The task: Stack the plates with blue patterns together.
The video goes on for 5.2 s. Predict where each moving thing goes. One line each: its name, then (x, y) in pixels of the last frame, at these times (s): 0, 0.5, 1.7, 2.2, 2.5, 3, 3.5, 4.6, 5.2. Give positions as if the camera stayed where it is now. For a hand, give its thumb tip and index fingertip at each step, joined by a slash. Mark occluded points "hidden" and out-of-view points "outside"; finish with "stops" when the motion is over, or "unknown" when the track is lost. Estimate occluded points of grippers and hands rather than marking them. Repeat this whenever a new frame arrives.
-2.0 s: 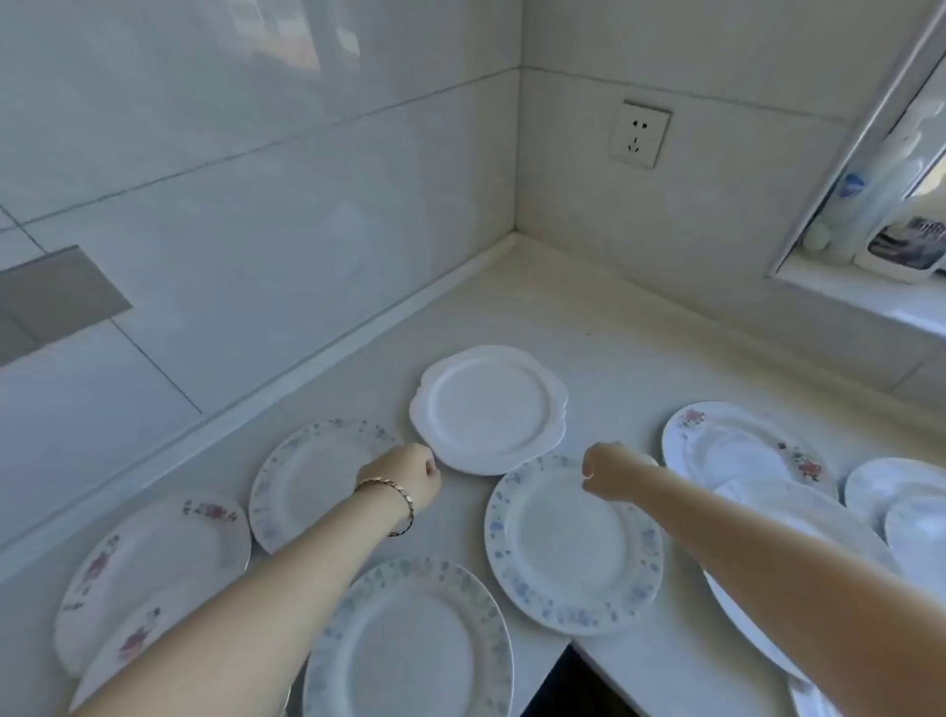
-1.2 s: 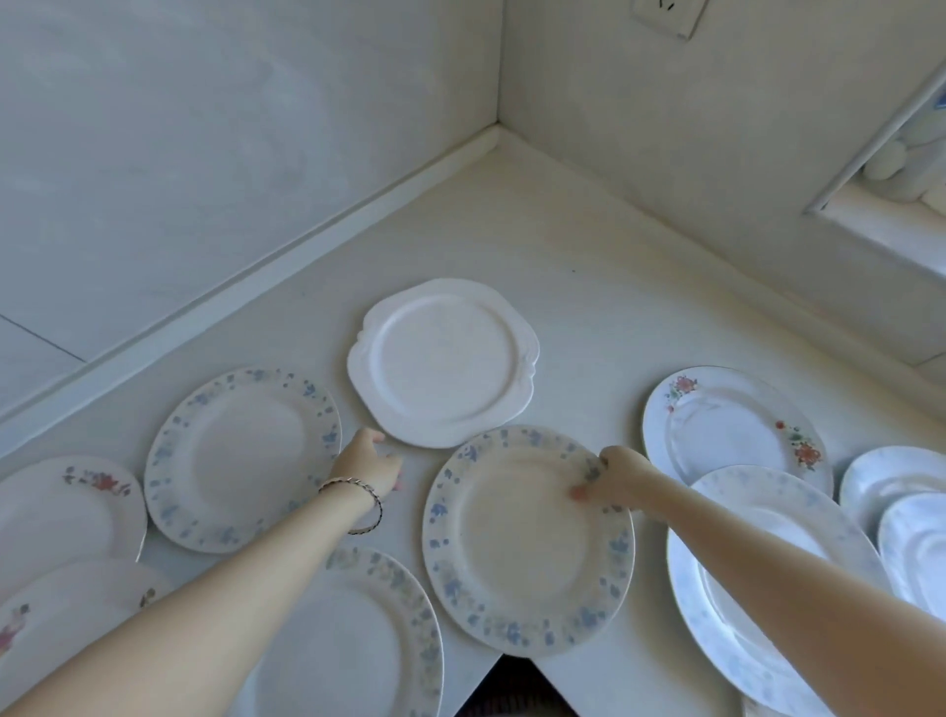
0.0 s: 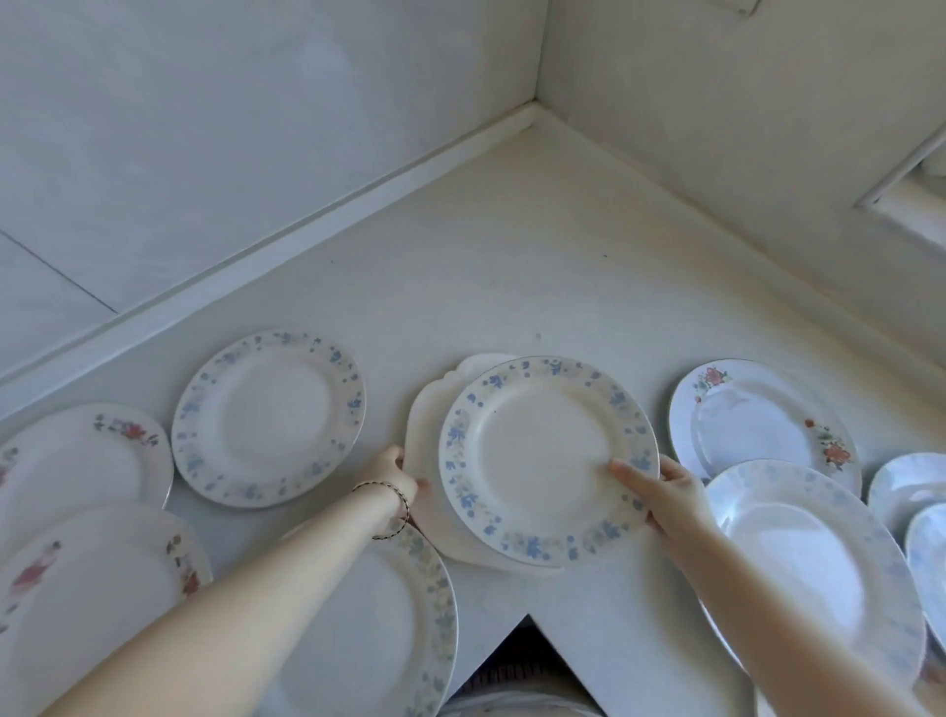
blue floral plate: (548, 460) (527, 472) (518, 474) (518, 474) hidden hidden hidden hidden hidden
blue-green floral plate: (343, 628) (343, 628) (340, 645) (461, 506) (536, 479) (531, 475) (523, 472) (527, 480) hidden
blue floral plate: (269, 418) (269, 418) (269, 418) (269, 418) (269, 418) (269, 418) (269, 418) (554, 496) (522, 473)
left hand: (424, 482)/(419, 469) (412, 491)/(415, 477) (279, 549)/(266, 551) (362, 468)/(349, 468) (443, 425)/(436, 436) (471, 430)/(433, 410) (326, 469)/(300, 480) (472, 529)/(467, 522) (440, 492)/(417, 500)
right hand: (605, 459)/(611, 463) (580, 483)/(616, 463) (423, 616)/(430, 626) (544, 431)/(535, 439) (600, 443)/(608, 431) (591, 438)/(606, 429) (584, 431)/(606, 417) (635, 480)/(635, 473) (601, 474)/(619, 465)

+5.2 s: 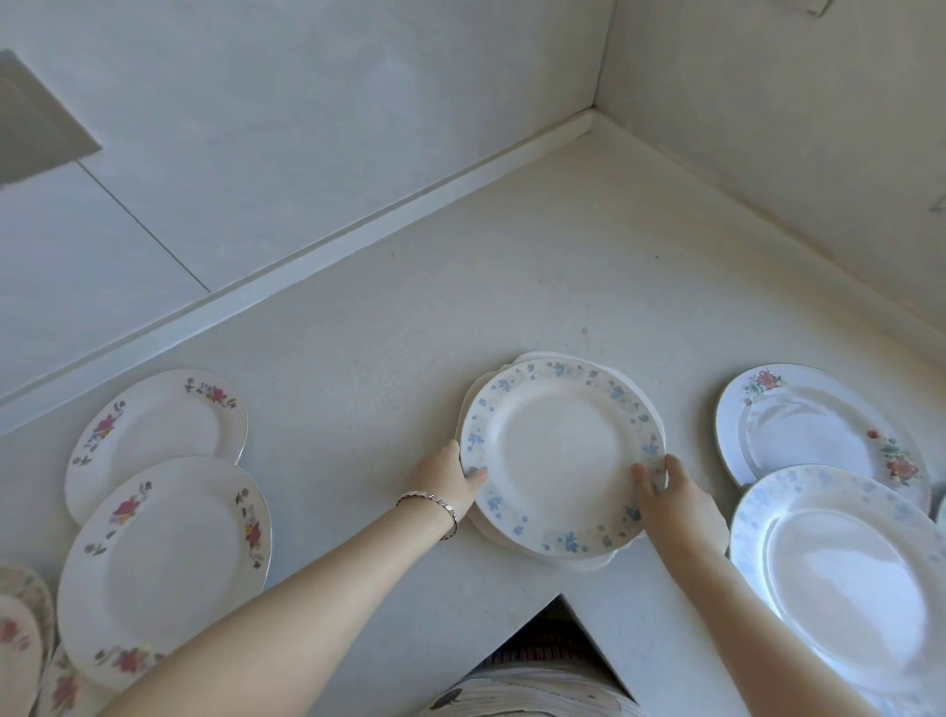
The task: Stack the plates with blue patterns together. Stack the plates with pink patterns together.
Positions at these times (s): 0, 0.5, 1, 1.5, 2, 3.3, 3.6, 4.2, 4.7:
pink floral plate: (166, 572) (166, 572) (166, 572) (182, 562) (341, 457) (595, 457) (574, 455) stops
pink floral plate: (133, 687) (133, 687) (133, 687) (133, 687) (133, 687) (393, 487) (381, 486) (381, 484) (475, 480)
left hand: (482, 467)/(461, 472) (476, 470)/(470, 473) (221, 544)/(243, 542) (83, 617)/(114, 592) (195, 551)/(161, 571) (272, 436)/(279, 487) (259, 444)/(269, 499) (260, 447)/(269, 501) (357, 430)/(367, 478)
right hand: (641, 464)/(660, 459) (638, 459)/(656, 457) (307, 533)/(317, 509) (254, 529)/(255, 538) (412, 449)/(407, 461) (665, 489)/(661, 493) (643, 483)/(656, 506) (629, 440)/(659, 422) (612, 412)/(597, 419)

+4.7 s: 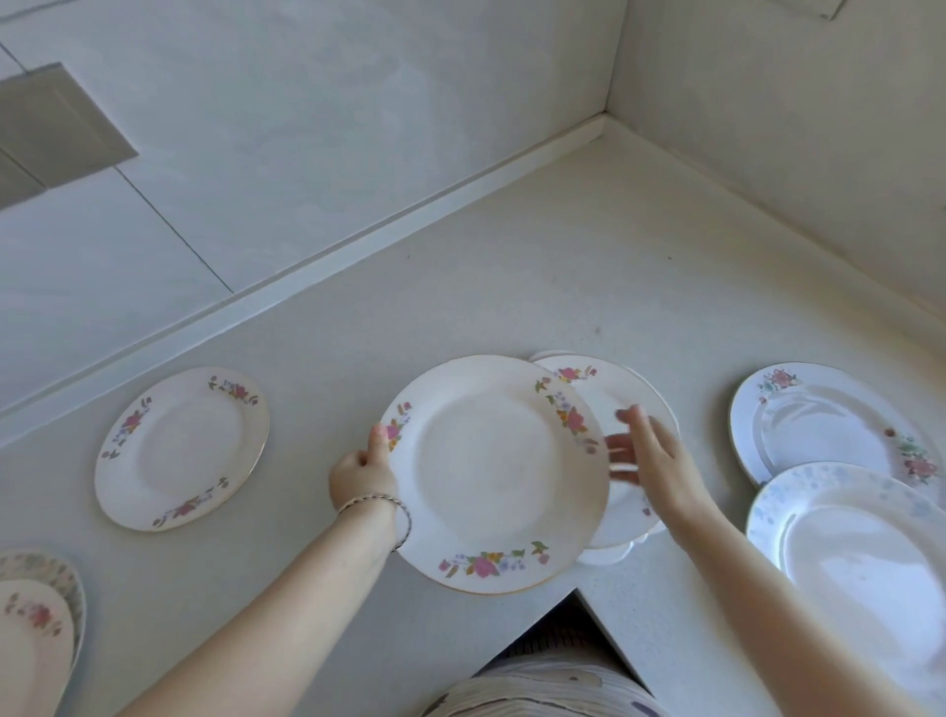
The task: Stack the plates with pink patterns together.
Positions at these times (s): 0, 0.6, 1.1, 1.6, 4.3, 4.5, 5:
pink floral plate: (492, 473) (586, 455) (582, 452) (579, 448) stops
pink floral plate: (182, 448) (182, 448) (182, 448) (182, 448) (297, 445) (382, 405) (643, 423)
pink floral plate: (22, 653) (22, 653) hidden hidden outside (203, 579) (335, 436)
left hand: (377, 424)/(388, 469) (518, 419)/(481, 414) (519, 420)/(491, 427) (493, 409)/(484, 405) outside (101, 540)/(28, 560) (258, 458)/(245, 479)
right hand: (627, 406)/(612, 414) (653, 442)/(668, 433) (648, 443)/(671, 428) (666, 419)/(678, 408) (351, 465)/(369, 450) (452, 435)/(460, 426) (710, 479)/(705, 474)

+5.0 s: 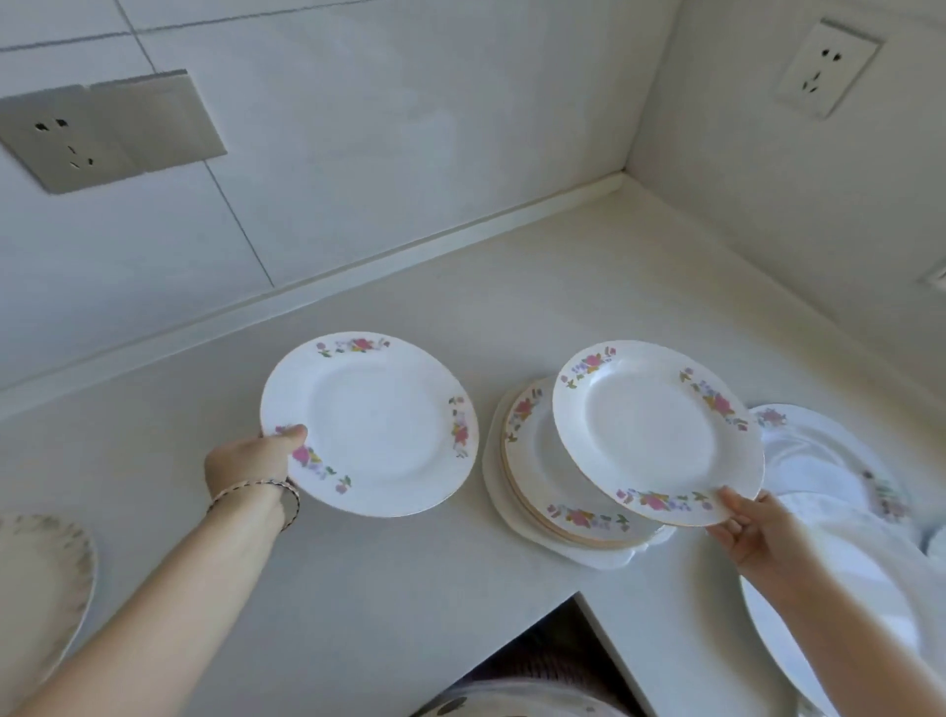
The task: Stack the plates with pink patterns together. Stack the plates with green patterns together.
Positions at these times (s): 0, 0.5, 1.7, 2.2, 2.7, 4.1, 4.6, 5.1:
pink floral plate: (658, 432) (624, 456) (602, 454) hidden hidden hidden hidden hidden
pink floral plate: (370, 423) (394, 404) (450, 400) (604, 459) (599, 461) (585, 446) stops
green floral plate: (18, 606) (18, 606) (18, 606) (18, 606) (18, 606) (18, 606) (12, 619) (320, 435)
left hand: (304, 431)/(297, 445) (334, 415)/(337, 430) (385, 418)/(385, 421) (530, 445)/(524, 467) (521, 451)/(501, 469) (89, 576)/(124, 603) (30, 630)/(10, 620) (223, 530)/(220, 507)
right hand: (713, 490)/(711, 482) (686, 500)/(686, 508) (653, 419)/(664, 405) (666, 454)/(680, 451) (664, 455)/(684, 451) (300, 469)/(301, 459) (280, 507)/(283, 502) (411, 382)/(414, 384)

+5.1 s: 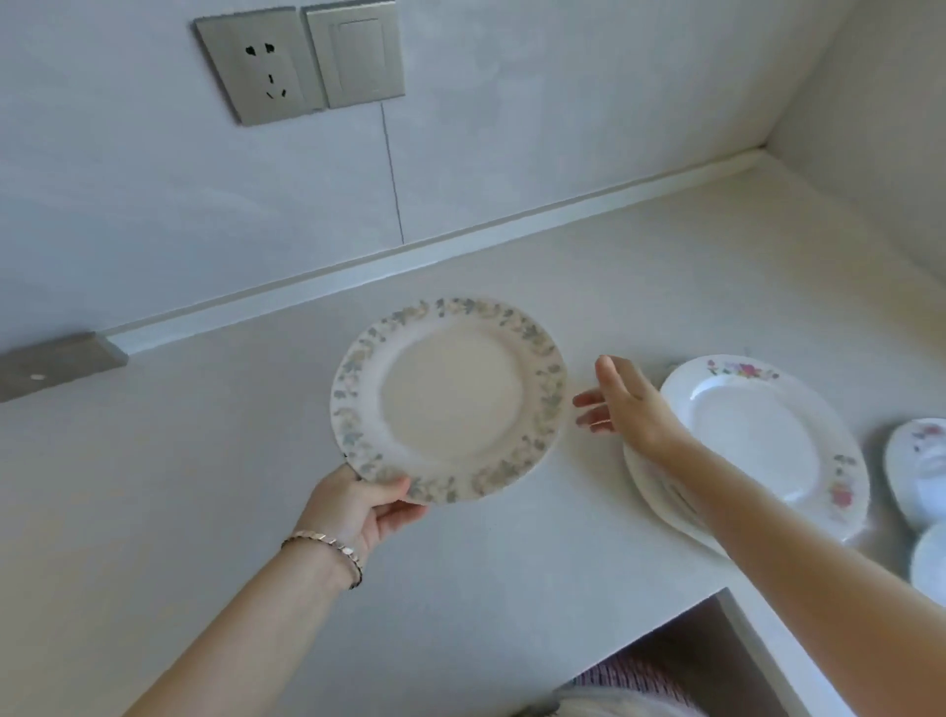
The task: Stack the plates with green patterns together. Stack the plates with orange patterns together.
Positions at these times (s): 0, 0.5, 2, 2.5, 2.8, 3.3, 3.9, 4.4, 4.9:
green floral plate: (449, 399) (746, 462) (735, 454) (742, 452) (765, 447) (765, 447) (765, 447) (765, 447) hidden
light blue floral plate: outside outside outside outside outside outside outside (861, 446) (759, 438)
orange floral plate: (924, 473) (924, 473) (924, 473) (924, 473) (924, 473) (924, 473) (924, 473) outside outside
left hand: (409, 487)/(411, 463) (679, 463)/(686, 452) (657, 365)/(676, 374) (673, 370)/(677, 371) (787, 375)/(788, 363) (927, 576)/(903, 586) (881, 437)/(916, 448) (767, 394)/(791, 399) (680, 394)/(703, 402)
right hand: (596, 357)/(586, 359) (871, 443)/(878, 435) (888, 424)/(848, 412) (869, 441)/(839, 421) outside/(932, 497) outside outside outside outside

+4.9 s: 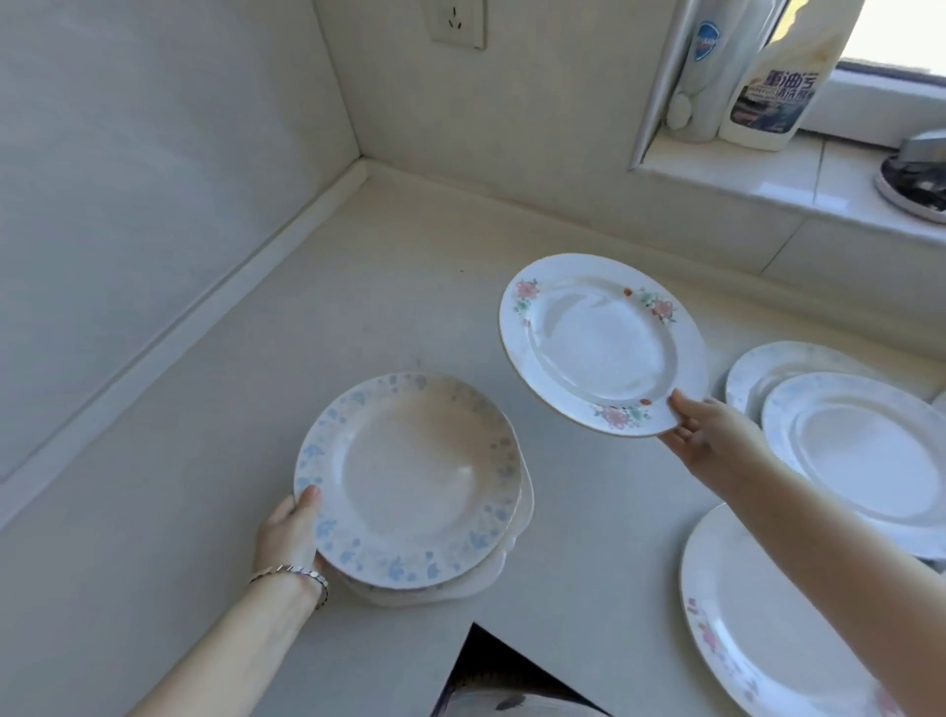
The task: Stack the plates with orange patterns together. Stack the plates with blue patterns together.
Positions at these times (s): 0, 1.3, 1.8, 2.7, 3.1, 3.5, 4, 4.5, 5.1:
orange floral plate: (603, 344) (462, 461) (418, 481) (403, 470) (403, 470) (403, 470) (403, 470) (403, 470) hidden
light blue floral plate: (869, 463) (869, 463) (869, 463) (869, 463) (869, 463) (851, 461) outside (935, 414) (606, 367)
light blue floral plate: (803, 402) (803, 402) (803, 402) (803, 402) (803, 402) (803, 402) (802, 424) (728, 397) (407, 490)
left hand: (317, 488)/(328, 491) (323, 488)/(316, 459) (311, 481)/(318, 457) (440, 403)/(464, 398) (709, 475)/(737, 493) (725, 476)/(748, 476) (770, 438)/(750, 439) (658, 409)/(672, 410) (306, 512)/(311, 514)
right hand: (664, 395)/(665, 393) (538, 465)/(532, 460) (493, 433)/(521, 421) (569, 456)/(559, 464) (921, 541)/(909, 545) (917, 517)/(907, 510) outside outside (675, 426)/(671, 410)

